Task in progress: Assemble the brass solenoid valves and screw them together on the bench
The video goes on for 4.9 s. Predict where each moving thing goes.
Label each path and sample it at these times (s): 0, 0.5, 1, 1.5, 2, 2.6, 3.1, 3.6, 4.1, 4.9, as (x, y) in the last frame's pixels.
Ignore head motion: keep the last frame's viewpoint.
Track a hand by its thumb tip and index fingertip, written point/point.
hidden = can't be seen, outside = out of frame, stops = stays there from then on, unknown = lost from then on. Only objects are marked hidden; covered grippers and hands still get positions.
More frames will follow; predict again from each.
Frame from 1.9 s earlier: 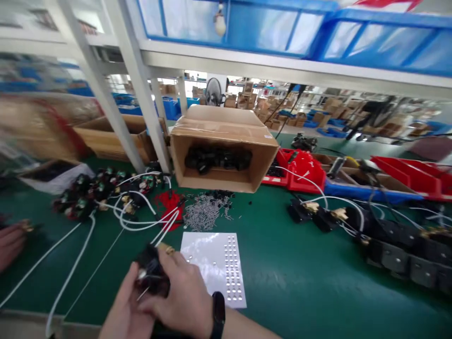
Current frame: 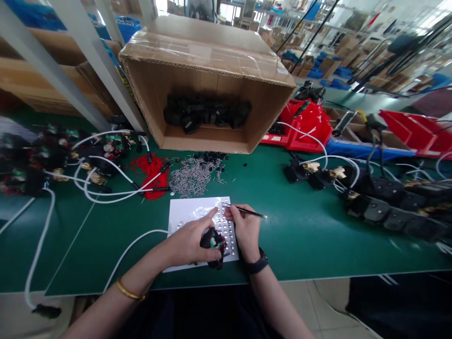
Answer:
black solenoid valve with brass fitting and white cable: (214, 246) (211, 244) (196, 221) (193, 222) (193, 223) (192, 223) (188, 217) (194, 221) (198, 218) (207, 224)
black tweezers: (246, 211) (244, 210) (251, 213) (227, 223) (226, 224) (225, 222) (217, 139) (248, 155) hidden hidden
black plastic valve cover: hidden hidden hidden hidden hidden hidden hidden (224, 161) (257, 208) (209, 220)
left hand: (222, 254)/(219, 210) (219, 249)/(220, 217) (202, 249)/(192, 209) (199, 242)/(185, 210) (200, 241)/(185, 210) (198, 237)/(181, 211) (191, 231)/(186, 213) (195, 234)/(188, 206) (204, 231)/(190, 202) (213, 235)/(212, 204)
right hand: (231, 205)/(232, 208) (231, 207)/(232, 212) (236, 211)/(239, 211) (215, 224)/(219, 224) (212, 224)/(217, 224) (210, 220)/(214, 220) (209, 148)/(203, 144) (230, 158)/(231, 167) (253, 209)/(254, 198) (209, 223)/(213, 200)

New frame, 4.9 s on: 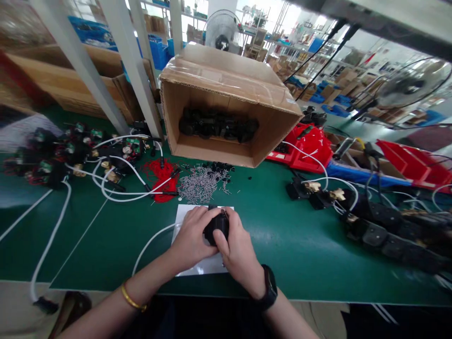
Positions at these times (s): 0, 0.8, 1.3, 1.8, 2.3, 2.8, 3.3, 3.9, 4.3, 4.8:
black solenoid valve with brass fitting and white cable: (214, 231) (211, 223) (213, 221) (214, 235) stops
black tweezers: hidden (229, 226) (242, 218) (252, 212) (239, 188) (237, 220) (232, 198) (253, 232) (230, 256) hidden
black plastic valve cover: (218, 227) (211, 221) (212, 228) (214, 243) stops
left hand: (219, 243)/(221, 212) (207, 208)/(211, 207) (195, 206)/(198, 187) (215, 181)/(213, 182) (214, 178)/(212, 179) (189, 222)/(185, 224) (205, 223)/(204, 223) (205, 225)/(204, 227) (204, 226)/(206, 228) (191, 225)/(195, 221)
right hand: (218, 230)/(222, 209) (211, 232)/(211, 221) (218, 233)/(217, 216) (239, 212)/(237, 212) (235, 197)/(234, 197) (231, 225)/(228, 225) (223, 207)/(222, 205) (241, 234)/(238, 235) (235, 254)/(228, 254) (238, 260)/(231, 246)

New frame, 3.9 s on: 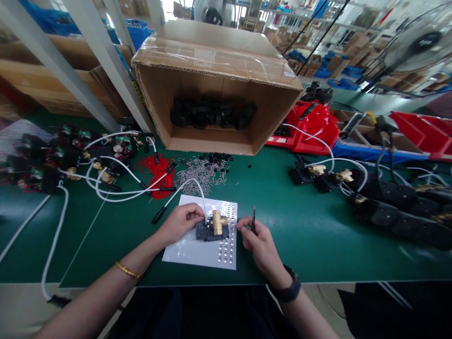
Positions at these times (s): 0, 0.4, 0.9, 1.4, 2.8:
black tweezers: (254, 221) (231, 247) hidden hidden hidden
left hand: (203, 218)/(203, 220) (202, 219)/(205, 221) (189, 219)/(192, 215) (172, 232)/(170, 224) (198, 248)/(203, 246)
right hand: (241, 225)/(238, 226) (236, 245)/(229, 245) (240, 250)/(231, 237) (214, 242)/(220, 220) (215, 244)/(220, 220)

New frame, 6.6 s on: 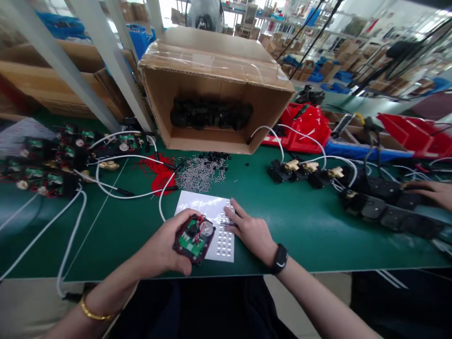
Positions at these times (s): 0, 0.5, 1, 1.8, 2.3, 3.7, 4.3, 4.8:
black solenoid valve with brass fitting and white cable: (194, 238) (215, 234) (215, 231) (206, 216) (208, 217) (209, 214) stops
black tweezers: (230, 224) (254, 214) (249, 213) (244, 215) (241, 216) (227, 226) (219, 109) (271, 210)
left hand: (189, 271)/(202, 220) (219, 250)/(223, 208) (222, 249)/(224, 209) (215, 236)/(202, 204) (218, 234)/(204, 204) (215, 230)/(208, 208) unknown
right hand: (230, 228)/(226, 210) (255, 203)/(239, 213) (236, 207)/(236, 212) (239, 213)/(241, 214) (230, 216)/(233, 217) (229, 222)/(231, 221) (216, 112)/(218, 113) (276, 211)/(272, 200)

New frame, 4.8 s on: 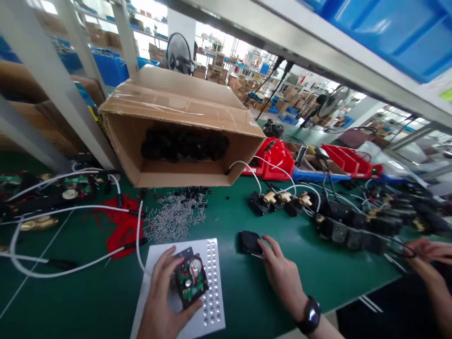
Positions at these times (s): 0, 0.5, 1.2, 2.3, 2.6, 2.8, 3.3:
black solenoid valve with brass fitting and white cable: (191, 279) (187, 285) (196, 289) (187, 281) (187, 283) (186, 279) (192, 291)
black tweezers: (256, 254) (244, 244) hidden (209, 279) (208, 280) (207, 276) outside
black plastic valve cover: (250, 243) (238, 259) (200, 289) (190, 278) (188, 282) (186, 277) (191, 303)
left hand: (194, 294)/(181, 262) (198, 312)/(180, 267) (204, 310)/(195, 265) (195, 306)/(180, 259) (178, 265)/(186, 256) (179, 266)/(185, 258) (179, 220)/(184, 221)
right hand: (262, 255)/(257, 241) (244, 259)/(233, 251) (206, 294)/(201, 265) (192, 296)/(192, 279) (185, 304)/(187, 289) (186, 300)/(188, 281) (212, 315)/(191, 310)

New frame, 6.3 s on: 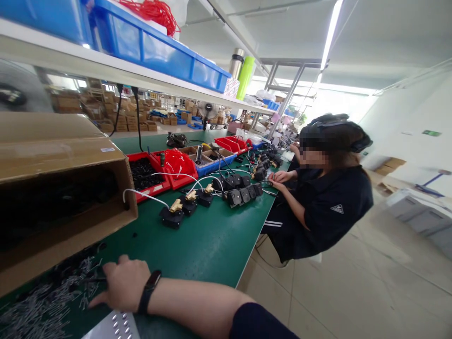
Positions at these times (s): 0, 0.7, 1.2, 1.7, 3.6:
black solenoid valve with brass fitting and white cable: hidden outside outside outside (164, 230)
black tweezers: (99, 279) (109, 270) outside outside hidden
black plastic valve cover: hidden outside outside outside (162, 236)
right hand: (86, 308)/(109, 280) (109, 286)/(102, 286) outside outside (154, 255)/(173, 229)

